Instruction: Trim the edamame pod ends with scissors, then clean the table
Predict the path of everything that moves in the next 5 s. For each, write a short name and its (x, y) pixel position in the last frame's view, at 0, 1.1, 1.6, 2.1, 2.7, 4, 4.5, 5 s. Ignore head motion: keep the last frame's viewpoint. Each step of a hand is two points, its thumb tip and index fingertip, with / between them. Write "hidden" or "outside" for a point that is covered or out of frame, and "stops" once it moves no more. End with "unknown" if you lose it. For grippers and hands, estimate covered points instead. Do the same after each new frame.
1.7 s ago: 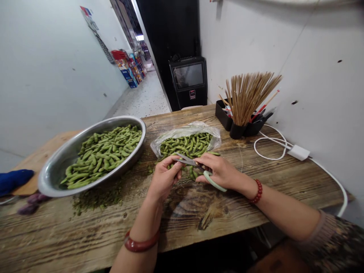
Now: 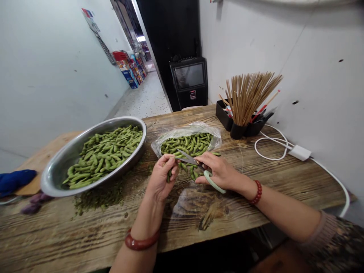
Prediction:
scissors with mint green handle: (200, 167) (207, 159) (206, 162) (204, 163) (205, 163) (205, 163) (201, 164) (201, 166)
handful of green edamame pods: (169, 173) (161, 168) (146, 170) hidden hidden (174, 165) (174, 162) (176, 165)
left hand: (177, 159)/(175, 160) (165, 156)/(164, 156) (153, 161)/(149, 158) (163, 178)/(158, 182) (156, 179)/(153, 179) (186, 161)/(183, 164) (185, 160)/(183, 161) (188, 162)/(191, 163)
right hand: (197, 183)/(193, 161) (199, 169)/(198, 157) (199, 171)/(198, 158) (199, 173)/(198, 161) (199, 173)/(197, 160) (198, 175)/(195, 160) (198, 177)/(194, 162) (198, 181)/(193, 161)

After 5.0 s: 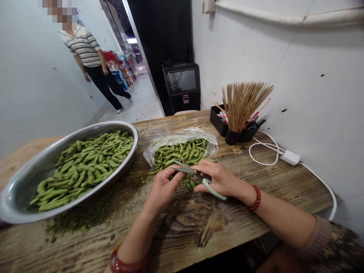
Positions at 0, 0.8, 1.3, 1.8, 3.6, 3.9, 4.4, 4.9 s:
scissors with mint green handle: (199, 175) (203, 169) (199, 173) (201, 174) (203, 169) stops
left hand: (186, 171)/(188, 172) (178, 167)/(177, 166) (179, 168)/(178, 166) (178, 168)/(178, 166) (102, 150)/(101, 146) (126, 172)/(127, 173) (142, 184)/(144, 180) (158, 185)/(156, 180)
right hand: (196, 192)/(191, 170) (196, 185)/(193, 165) (195, 191)/(191, 167) (196, 188)/(192, 170) (199, 181)/(196, 165) stops

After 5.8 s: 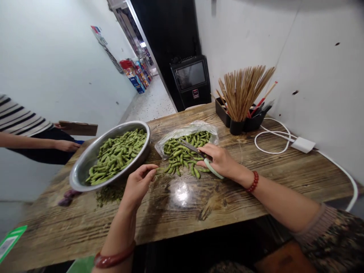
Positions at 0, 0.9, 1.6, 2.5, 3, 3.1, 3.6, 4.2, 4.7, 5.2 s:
scissors with mint green handle: (202, 155) (202, 154) (201, 161) (201, 161) (200, 162) (201, 161) (201, 160) (201, 161) (199, 161) (198, 164)
left hand: (158, 170)/(158, 168) (173, 155)/(175, 152) (177, 163)/(180, 157) (180, 168)/(182, 163) (179, 167)/(177, 165) (174, 163)/(171, 163) (163, 160)/(166, 160) (169, 168)/(170, 170) (177, 167)/(178, 162) (181, 168)/(180, 164)
right hand: (198, 165)/(196, 153) (195, 164)/(195, 152) (196, 172)/(192, 158) (197, 171)/(193, 157) (197, 176)/(191, 159) (197, 174)/(192, 157) (198, 172)/(193, 157) (198, 172)/(194, 157) (197, 172)/(193, 157) (196, 177)/(190, 160)

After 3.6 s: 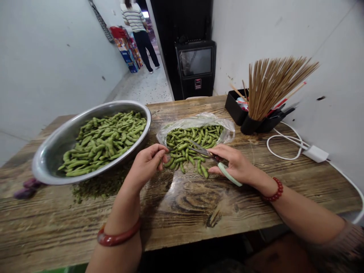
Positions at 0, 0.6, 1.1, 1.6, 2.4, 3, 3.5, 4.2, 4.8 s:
scissors with mint green handle: (215, 158) (214, 159) (213, 158) (211, 162) (208, 166) (208, 166) (211, 156) (209, 164) (209, 166)
left hand: (167, 152)/(170, 153) (171, 163)/(171, 165) (186, 163)/(185, 157) (192, 165)/(189, 160) (195, 165)/(196, 163) (196, 166)/(195, 165) (192, 161)/(185, 159) (194, 163)/(192, 159) (194, 165)/(194, 163)
right hand: (211, 172)/(206, 153) (210, 171)/(205, 153) (209, 171)/(205, 153) (208, 177)/(201, 156) (206, 180)/(199, 161) (205, 179)/(198, 160) (207, 171)/(204, 150) (206, 181)/(200, 158) (207, 179)/(200, 162)

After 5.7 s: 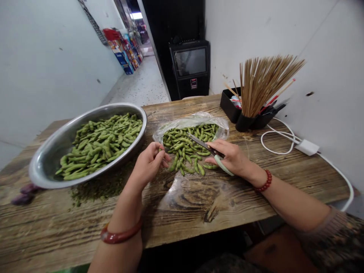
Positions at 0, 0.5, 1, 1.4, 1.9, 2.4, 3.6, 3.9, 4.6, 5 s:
scissors with mint green handle: (212, 151) (209, 151) (208, 155) (205, 159) (203, 163) (204, 163) (205, 159) (202, 160) (202, 166) (208, 152)
small bunch of green edamame pods: (177, 154) (177, 154) (178, 154) (178, 154) (177, 160) (176, 160) (174, 155) (175, 156) (177, 161) (159, 162)
left hand: (167, 153)/(165, 152) (178, 162)/(175, 163) (182, 157)/(182, 155) (183, 158)/(182, 156) (190, 163)/(189, 161) (190, 163)/(188, 161) (179, 152)/(176, 152) (182, 152)/(179, 154) (184, 156)/(182, 157) (168, 150)/(166, 148)
right hand: (207, 163)/(204, 147) (206, 163)/(203, 148) (205, 165)/(201, 150) (204, 174)/(198, 154) (201, 178)/(194, 159) (200, 183)/(194, 159) (201, 177)/(196, 154) (199, 178)/(195, 156) (199, 178)/(193, 160) (203, 163)/(201, 147)

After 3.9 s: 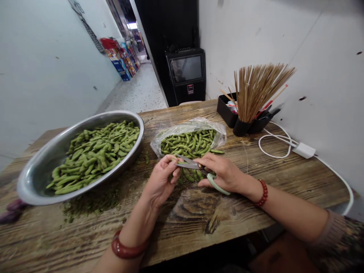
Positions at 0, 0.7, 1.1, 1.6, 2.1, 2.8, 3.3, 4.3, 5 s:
scissors with mint green handle: (202, 168) (202, 174) (207, 159) (210, 152) (216, 147) (210, 154) (207, 158) (203, 170) (205, 166)
small bunch of green edamame pods: (174, 165) (176, 170) (157, 172) hidden hidden hidden hidden hidden hidden
left hand: (181, 161)/(178, 162) (183, 165)/(181, 166) (166, 159)/(164, 157) (129, 148)/(128, 139) (184, 186)/(181, 172) (178, 172)/(180, 171) (178, 178)/(175, 179) (187, 168)/(190, 169) (187, 168)/(188, 169)
right hand: (199, 187)/(194, 163) (199, 187)/(192, 167) (202, 171)/(200, 154) (206, 163)/(205, 147) (209, 156)/(209, 140) (205, 165)/(202, 149) (205, 170)/(201, 155) (201, 183)/(194, 164) (201, 183)/(195, 163)

